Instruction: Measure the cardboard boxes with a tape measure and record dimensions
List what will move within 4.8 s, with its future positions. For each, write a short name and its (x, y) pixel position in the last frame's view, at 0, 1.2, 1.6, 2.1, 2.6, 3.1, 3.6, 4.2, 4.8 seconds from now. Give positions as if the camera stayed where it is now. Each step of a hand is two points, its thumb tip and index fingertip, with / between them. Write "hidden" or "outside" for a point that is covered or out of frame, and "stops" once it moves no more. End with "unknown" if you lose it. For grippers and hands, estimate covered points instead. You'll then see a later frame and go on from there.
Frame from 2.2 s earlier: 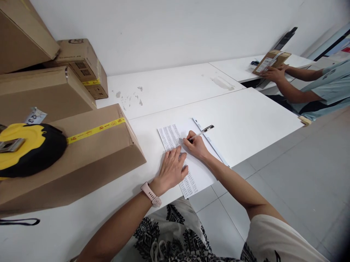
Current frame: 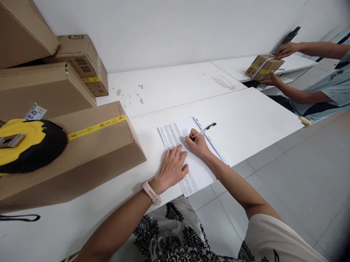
yellow and black tape measure: (27, 146) (27, 146) (27, 146) (27, 146) (27, 146) (59, 139) outside outside (99, 162)
cardboard box with yellow tape stripe: (71, 154) (71, 154) (71, 154) (71, 154) (71, 154) (71, 154) (71, 154) (72, 182) (93, 198)
black and clear pen: (201, 132) (202, 131) (202, 131) (201, 131) (195, 145) (179, 157) stops
left hand: (186, 164)/(186, 154) (186, 164)/(186, 154) (186, 164)/(186, 154) (186, 164)/(186, 154) (186, 164)/(187, 154) (55, 151)/outside unknown
right hand: (186, 138)/(191, 140) (186, 138)/(191, 140) (186, 138)/(191, 140) (187, 138)/(192, 140) (192, 133)/(187, 130) (192, 133)/(189, 127) (180, 144)/(176, 138) (135, 161)/(139, 135) (167, 148)/(163, 138)

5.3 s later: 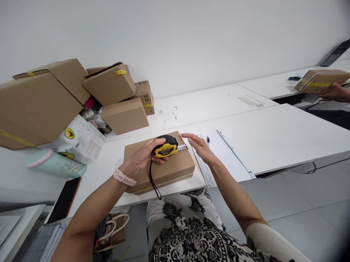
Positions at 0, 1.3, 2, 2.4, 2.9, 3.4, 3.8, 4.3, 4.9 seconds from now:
yellow and black tape measure: (165, 146) (101, 169) (98, 172) (79, 198) (116, 209) (127, 204) (128, 200) (130, 203) (132, 205)
cardboard box with yellow tape stripe: (160, 164) (160, 164) (160, 164) (153, 161) (149, 148) stops
left hand: (167, 139)/(169, 143) (89, 169)/(103, 166) (89, 171)/(99, 169) (59, 207)/(73, 187) (101, 213)/(112, 200) (118, 205)/(125, 200) (122, 199)/(128, 191) (124, 200)/(130, 190) (126, 203)/(131, 192)
right hand: (188, 138)/(181, 137) (175, 144)/(170, 143) (174, 143)/(170, 142) (176, 177)/(171, 161) (167, 137)/(162, 136) (165, 123)/(160, 123) (164, 126)/(158, 125) stops

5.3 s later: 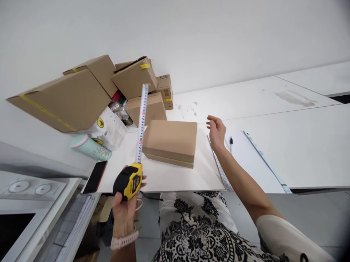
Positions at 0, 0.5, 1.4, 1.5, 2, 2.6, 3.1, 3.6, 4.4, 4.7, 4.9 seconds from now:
yellow and black tape measure: (129, 182) (132, 157) (150, 186) (151, 188) (159, 195) (162, 194) (163, 194) (159, 149) (165, 124) stops
cardboard box with yellow tape stripe: (170, 143) (169, 142) (173, 135) stops
black and clear pen: (231, 145) (231, 145) (231, 145) (231, 145) (231, 145) (231, 145) (231, 145) (231, 145) (259, 136) (249, 145) (254, 146)
left hand: (120, 190)/(126, 171) (121, 157)/(132, 151) (141, 185)/(151, 175) (142, 187)/(152, 177) (149, 195)/(159, 179) (153, 192)/(165, 176) (153, 192)/(163, 176) (170, 160)/(156, 135) (199, 152)/(201, 139) (234, 174)/(232, 159) (236, 173)/(232, 157)
right hand: (210, 122)/(207, 118) (194, 162)/(194, 148) (202, 113)/(198, 107) (198, 109)/(193, 105) (182, 115)/(187, 118) (182, 117)/(186, 118) (182, 116)/(186, 118) (225, 123)/(220, 124) (251, 141)/(247, 136) (243, 138)/(234, 140) (234, 143)/(234, 146)

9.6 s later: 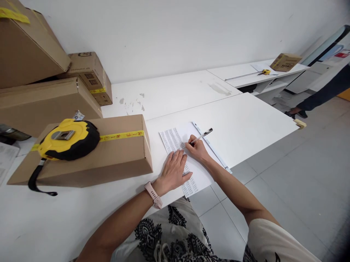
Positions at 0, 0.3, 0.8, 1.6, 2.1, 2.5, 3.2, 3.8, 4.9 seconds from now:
yellow and black tape measure: (70, 140) (70, 140) (70, 140) (70, 140) (70, 140) (70, 140) (79, 137) outside (28, 198)
black and clear pen: (199, 138) (199, 138) (199, 137) (199, 137) (199, 137) (203, 143) (194, 159) stops
left hand: (192, 172)/(186, 155) (192, 172)/(187, 155) (192, 172)/(186, 155) (192, 172)/(186, 155) (192, 172)/(186, 155) (192, 172)/(186, 155) (88, 152)/(32, 134) unknown
right hand: (186, 144)/(190, 145) (186, 143)/(190, 145) (186, 144)/(190, 145) (187, 144)/(191, 145) (187, 143)/(191, 145) (191, 137)/(191, 138) (197, 135)/(195, 128) (171, 167)/(169, 155) (172, 153)/(164, 151)

